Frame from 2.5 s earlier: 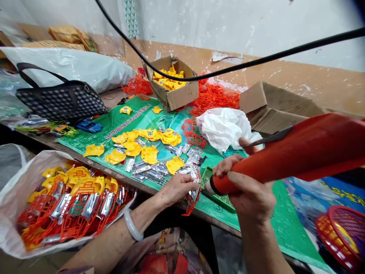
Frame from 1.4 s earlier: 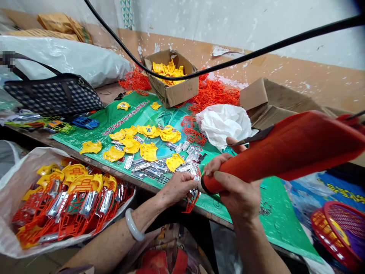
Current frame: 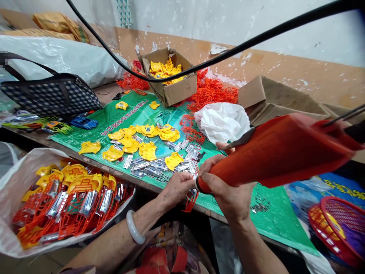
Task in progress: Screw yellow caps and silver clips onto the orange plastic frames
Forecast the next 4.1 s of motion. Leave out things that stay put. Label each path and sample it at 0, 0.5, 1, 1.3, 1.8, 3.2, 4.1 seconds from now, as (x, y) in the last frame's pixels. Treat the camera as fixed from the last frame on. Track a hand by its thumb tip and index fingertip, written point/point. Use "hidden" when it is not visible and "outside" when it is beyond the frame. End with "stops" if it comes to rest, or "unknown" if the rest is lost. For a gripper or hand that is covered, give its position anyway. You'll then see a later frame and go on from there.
red electric screwdriver: (277, 155) (286, 170) (290, 119) (292, 96) stops
orange frame with silver clips: (191, 197) (190, 200) (180, 200) (163, 202) (160, 204) (182, 213) (187, 240)
yellow plastic cap: (173, 161) (173, 161) (173, 161) (169, 163) (180, 158) (205, 226) (193, 225)
left hand: (200, 183)/(196, 190) (201, 186)/(196, 191) (176, 199)/(180, 187) (162, 197)/(166, 184) (162, 198)/(167, 182) (186, 237)/(208, 223) (186, 249)/(206, 239)
right hand: (201, 172)/(208, 180) (209, 177)/(220, 169) unknown

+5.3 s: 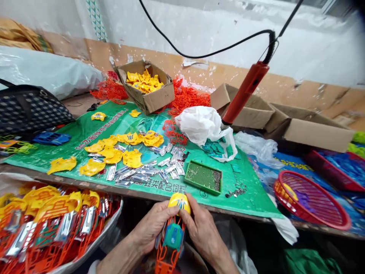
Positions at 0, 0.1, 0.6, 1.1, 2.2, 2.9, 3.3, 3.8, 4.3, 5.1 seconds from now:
red electric screwdriver: (244, 94) (244, 94) (241, 105) (215, 130) (213, 135) (230, 141) (229, 151) (225, 153) (217, 154) (225, 136)
orange frame with silver clips: (171, 242) (175, 235) (177, 228) (177, 229) (179, 227) (182, 232) stops
left hand: (183, 206)/(188, 207) (183, 202)/(188, 204) (184, 200)/(186, 206) stops
right hand: (182, 210)/(183, 193) (191, 204)/(191, 187) (226, 113)/(231, 104) (195, 140)/(200, 140) (194, 145)/(198, 146) (199, 161)/(203, 158) (193, 173)/(197, 166) (190, 175)/(194, 173) (188, 175)/(192, 171) (202, 147)/(206, 147)

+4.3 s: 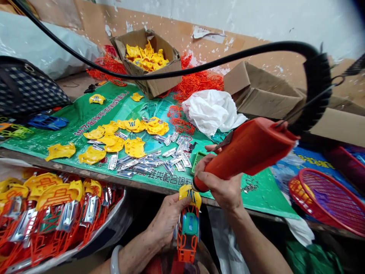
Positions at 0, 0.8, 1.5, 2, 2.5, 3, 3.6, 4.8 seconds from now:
red electric screwdriver: (244, 152) (249, 128) (245, 130) (243, 130) (289, 163) (289, 179) (291, 186) (253, 132)
left hand: (195, 197)/(196, 201) (193, 196)/(195, 202) (192, 196)/(194, 205) (193, 196)/(194, 207) (195, 198)/(195, 205) (195, 197)/(195, 204) (195, 197)/(194, 203) (191, 200)/(189, 207)
right hand: (199, 173)/(204, 169) (215, 139)/(220, 139) (213, 140)/(217, 140) (212, 140)/(217, 139) (225, 178)/(239, 150) (221, 190)/(238, 161) (215, 192)/(226, 171) (218, 142)/(222, 143)

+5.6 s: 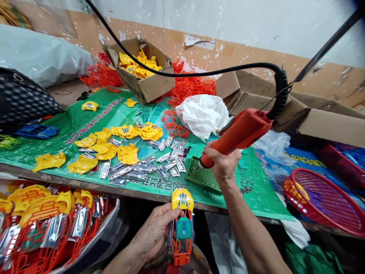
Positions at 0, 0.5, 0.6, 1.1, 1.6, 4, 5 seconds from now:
red electric screwdriver: (237, 137) hidden hidden hidden hidden (299, 126) (300, 107)
left hand: (183, 209)/(186, 213) (183, 210)/(187, 212) (183, 210)/(186, 211) (182, 212)/(186, 212) (182, 210)/(185, 212) (73, 197)/(69, 199) (167, 126)/(163, 114)
right hand: (205, 148)/(209, 147) (212, 169)/(223, 153) (202, 186)/(215, 159) (190, 191)/(203, 163) (181, 194)/(188, 188) (217, 155)/(223, 153) (239, 134)/(249, 133)

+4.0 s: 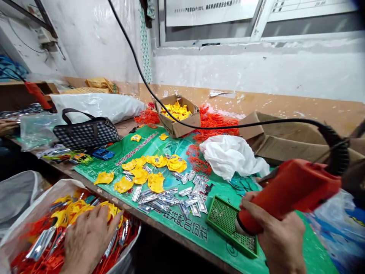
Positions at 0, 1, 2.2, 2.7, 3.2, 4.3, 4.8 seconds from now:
red electric screwdriver: (288, 194) (308, 174) (289, 157) stops
orange plastic frame: hidden (194, 151) (202, 208) (198, 204) (199, 204) (197, 214) (198, 209)
left hand: (118, 210)/(114, 211) (193, 161)/(192, 150) (190, 200)/(197, 206) (182, 199)/(196, 208) (186, 203)/(200, 208) (201, 208)/(206, 213) (200, 211)/(205, 210)
right hand: (243, 200)/(250, 199) (267, 181)/(281, 181) (228, 176)/(230, 173) unknown

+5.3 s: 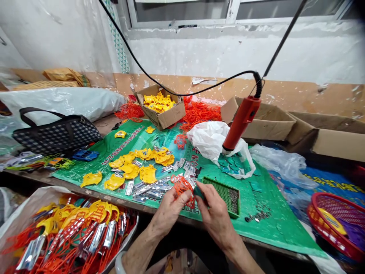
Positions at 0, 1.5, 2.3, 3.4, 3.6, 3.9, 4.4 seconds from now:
orange plastic frame: (184, 190) (185, 195) (185, 194) (189, 201) (192, 203) stops
teal plastic piece: (198, 192) (196, 195) (195, 199) (198, 206) (203, 207) (204, 208) (201, 210)
left hand: (193, 192)/(194, 189) (190, 193)/(196, 190) (189, 194)/(196, 192) (192, 199)/(198, 200) (194, 200)/(200, 202) (195, 200)/(202, 202) (197, 203)/(202, 203)
right hand: (200, 197)/(195, 184) (196, 200)/(192, 188) (194, 205)/(191, 189) (194, 211)/(195, 194) (199, 213)/(200, 196) (200, 214)/(201, 197) (197, 217)/(196, 197)

